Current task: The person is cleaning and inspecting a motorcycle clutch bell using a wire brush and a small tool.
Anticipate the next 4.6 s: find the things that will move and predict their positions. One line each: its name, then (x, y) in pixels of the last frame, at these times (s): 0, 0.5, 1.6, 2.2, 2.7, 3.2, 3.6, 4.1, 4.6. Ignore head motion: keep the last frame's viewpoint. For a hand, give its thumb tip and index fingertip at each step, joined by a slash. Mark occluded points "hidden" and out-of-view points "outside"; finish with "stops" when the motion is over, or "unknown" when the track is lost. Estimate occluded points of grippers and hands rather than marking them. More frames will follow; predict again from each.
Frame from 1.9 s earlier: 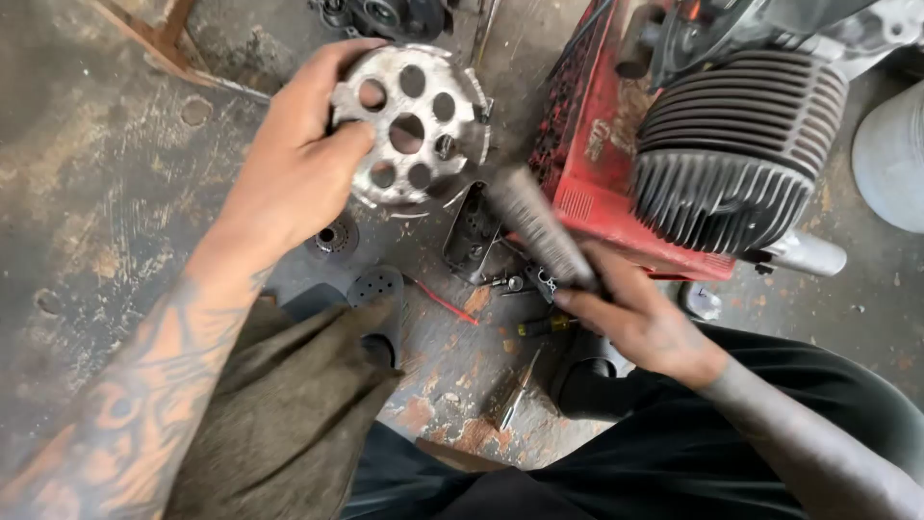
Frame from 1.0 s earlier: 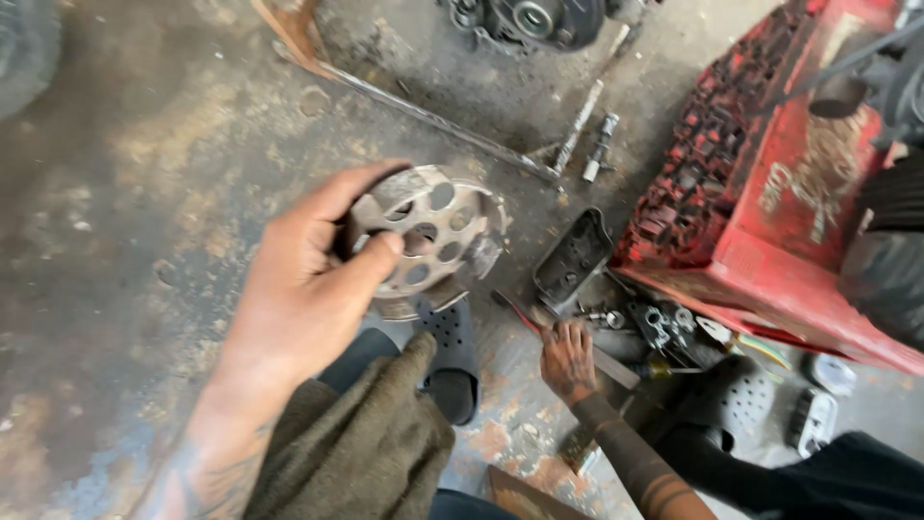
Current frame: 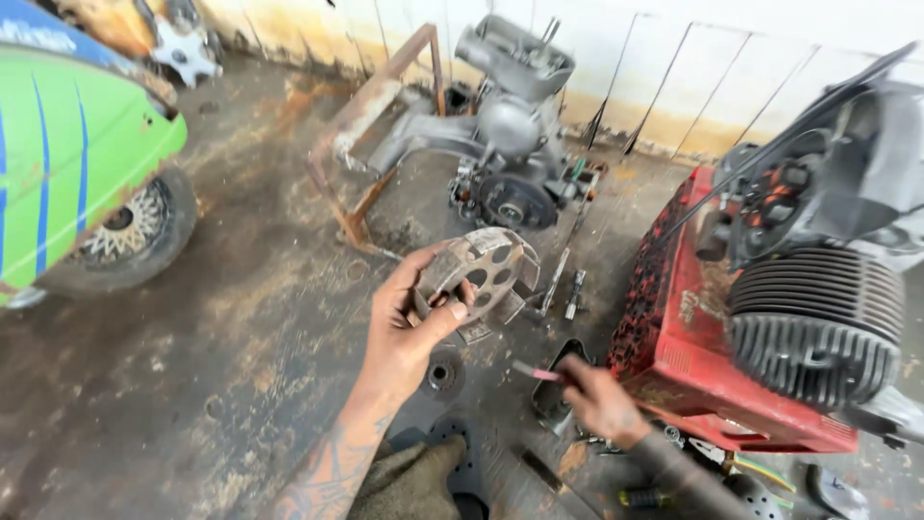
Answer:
metal clutch bell with holes: (479, 282) (619, 354) (529, 468) (528, 440) (529, 434) (474, 470) (536, 480) (525, 421) (480, 437)
small red-handled brush: (543, 374) (696, 321) (564, 450) (571, 442) (585, 407) (651, 367) (680, 378) (652, 385) (723, 403)
left hand: (465, 314)/(457, 246) (644, 414)/(619, 305) (570, 514)/(501, 413) (553, 473)/(507, 397) (527, 441)/(495, 376) outside/(413, 435) outside/(505, 409) (520, 468)/(503, 393) (498, 463)/(451, 398)
right hand: (572, 394)/(560, 382) (720, 342)/(698, 333) (611, 465)/(606, 456) (605, 455)/(599, 441) (623, 422)/(625, 415) (703, 392)/(705, 386) (737, 406)/(733, 395) (695, 406)/(695, 392) (754, 415)/(744, 398)

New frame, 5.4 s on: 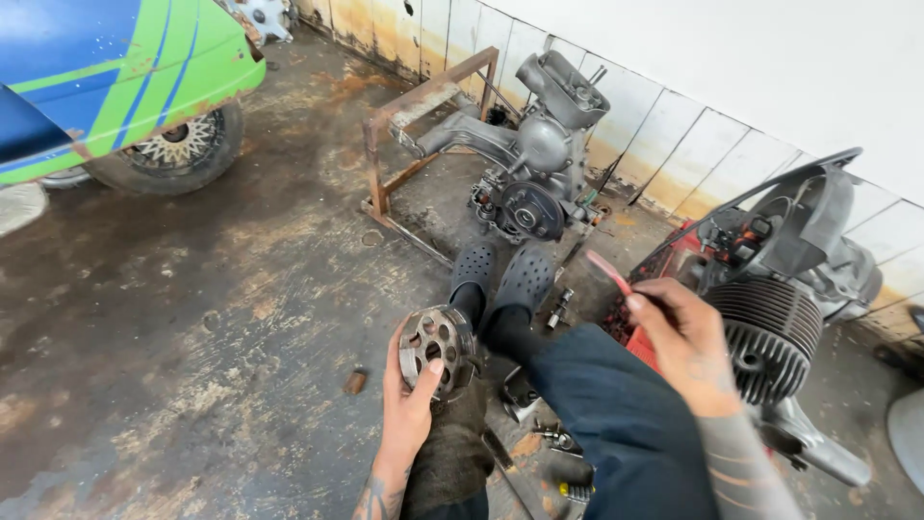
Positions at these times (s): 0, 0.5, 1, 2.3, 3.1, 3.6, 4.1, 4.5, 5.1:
metal clutch bell with holes: (437, 352) (413, 354) (456, 355) (439, 333) (448, 329) (455, 319) (447, 320) (447, 315) (454, 323)
small red-handled brush: (618, 280) (531, 294) (545, 317) (497, 353) (481, 360) (479, 367) (483, 360) (477, 371) (481, 370)
left hand: (438, 362)/(414, 317) (389, 357)/(390, 322) (441, 353)/(438, 320) (437, 349)/(432, 315) (449, 347)/(479, 346) (447, 334)/(450, 299) (436, 332)/(446, 298) (432, 332)/(459, 307) (446, 341)/(453, 302)
right hand: (633, 305)/(629, 296) (547, 310)/(544, 302) (559, 328)/(557, 328) (507, 350)/(514, 352) (489, 356)/(504, 355) (487, 366)/(500, 366) (488, 359)/(505, 359) (485, 370)/(501, 367) (489, 368)/(502, 366)

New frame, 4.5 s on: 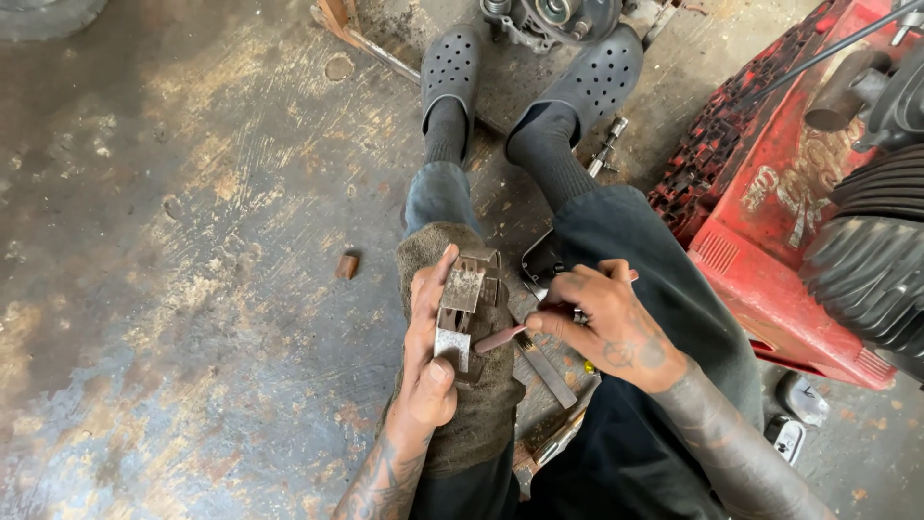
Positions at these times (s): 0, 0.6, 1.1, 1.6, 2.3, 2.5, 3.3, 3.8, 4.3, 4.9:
metal clutch bell with holes: (465, 308) (478, 319) (482, 323) (489, 323) (489, 325) (490, 326) (490, 324) (489, 322) (492, 324) (496, 326)
small red-handled brush: (520, 329) (525, 324) (526, 337) (532, 325) (538, 318) (532, 331) (543, 319) (539, 322) (530, 333) (543, 311)
left hand: (444, 359)/(482, 275) (469, 377)/(473, 263) (469, 382)/(476, 266) (482, 379)/(482, 269) (480, 376)/(482, 270) (480, 375)/(482, 267) (481, 376)/(483, 270) (484, 376)/(481, 266) (478, 380)/(484, 267) (489, 382)/(492, 273)
right hand: (531, 329)/(552, 319) (535, 324)/(554, 313) (533, 337)/(552, 328) (542, 325)/(562, 315) (545, 320)/(567, 308) (542, 331)/(562, 320) (549, 317)/(578, 309) (544, 322)/(570, 311) (541, 332)/(559, 321) (551, 314)/(575, 303)

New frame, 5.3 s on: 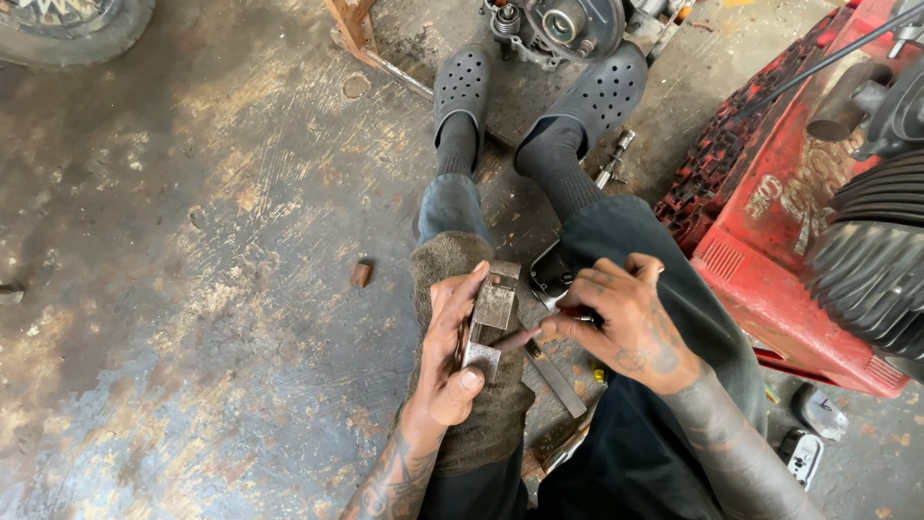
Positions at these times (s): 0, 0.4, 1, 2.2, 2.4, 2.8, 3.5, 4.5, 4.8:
metal clutch bell with holes: (492, 321) (496, 320) (489, 316) (500, 316) (499, 314) (503, 316) (503, 319) (516, 323) (514, 317)
small red-handled brush: (536, 331) (538, 335) (552, 302) (562, 280) (562, 284) (546, 310) (549, 310) (576, 278) (578, 273)
left hand: (481, 368)/(490, 266) (486, 371)/(495, 268) (483, 363)/(484, 263) (502, 368)/(496, 272) (496, 365)/(495, 262) (497, 367)/(499, 265) (498, 370)/(500, 266) (515, 369)/(512, 267) (514, 360)/(511, 265)
right hand: (545, 330)/(570, 318) (546, 334)/(566, 324) (559, 301)/(587, 296) (571, 277)/(599, 281) (566, 282)/(593, 282) (558, 309)/(584, 305) (559, 305)/(576, 303) (587, 274)/(612, 269) (585, 272)/(610, 268)

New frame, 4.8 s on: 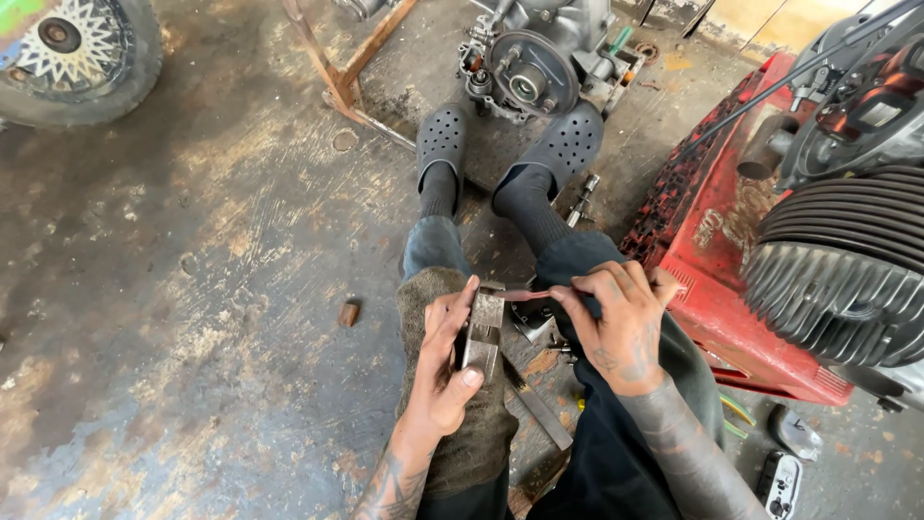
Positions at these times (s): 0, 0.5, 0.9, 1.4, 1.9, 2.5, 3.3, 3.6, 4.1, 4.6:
metal clutch bell with holes: (482, 331) (477, 326) (472, 327) (470, 328) (484, 326) (474, 318) (591, 264) (608, 265) (577, 284) (571, 311)
small red-handled brush: (543, 295) (530, 298) (539, 288) (534, 289) (535, 286) (523, 300) (633, 257) (667, 257) (646, 257) (643, 271)
left hand: (481, 368)/(480, 285) (474, 361)/(476, 282) (470, 361)/(471, 281) (468, 359)/(469, 280) (494, 365)/(473, 281) (473, 356)/(460, 267) (632, 275)/(631, 191) (656, 270)/(656, 199) (620, 391)/(630, 204) (600, 439)/(627, 230)
right hand: (549, 293)/(571, 289) (540, 291)/(565, 295) (550, 285)/(571, 284) (544, 284)/(565, 284) (546, 279)/(560, 286) (530, 285)/(556, 291) (595, 283)/(584, 249) (616, 260)/(612, 272) (595, 278)/(586, 252) (575, 285)/(582, 240)

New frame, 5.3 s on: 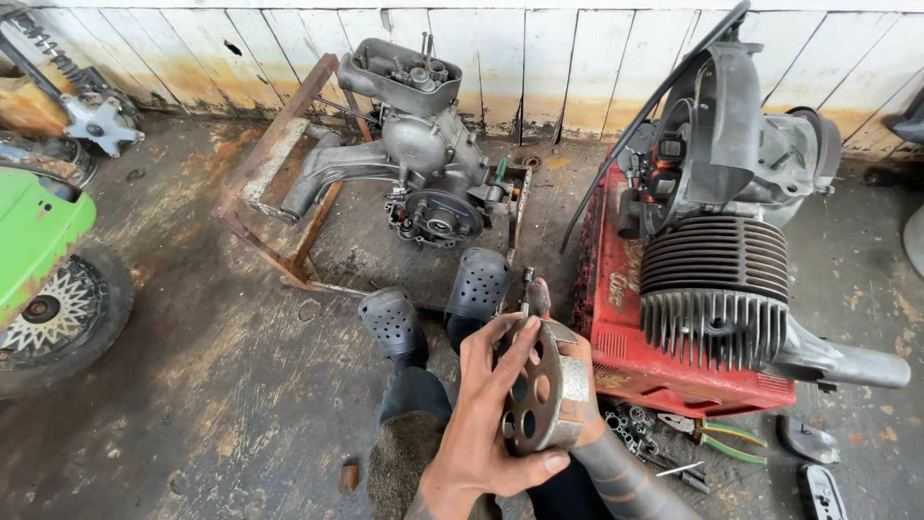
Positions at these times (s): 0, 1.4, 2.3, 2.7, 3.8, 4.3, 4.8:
metal clutch bell with holes: (541, 386) (463, 381) (451, 358) (477, 354) (485, 350) (486, 349) (516, 349)
small red-handled brush: (540, 300) (531, 338) (548, 347) (569, 307) (560, 329) (560, 334) (560, 321)
left hand: (566, 458)/(540, 326) (449, 456)/(465, 309) (384, 388)/(424, 322) (416, 363)/(460, 321) (435, 364)/(475, 327) (437, 366)/(475, 330) (541, 398)/(497, 289)
right hand: (523, 358)/(521, 340) (533, 348)/(528, 338) (549, 354)/(554, 341) (577, 321)/(575, 314) (567, 339)/(569, 329) (564, 346)/(571, 330) (560, 330)/(560, 312)

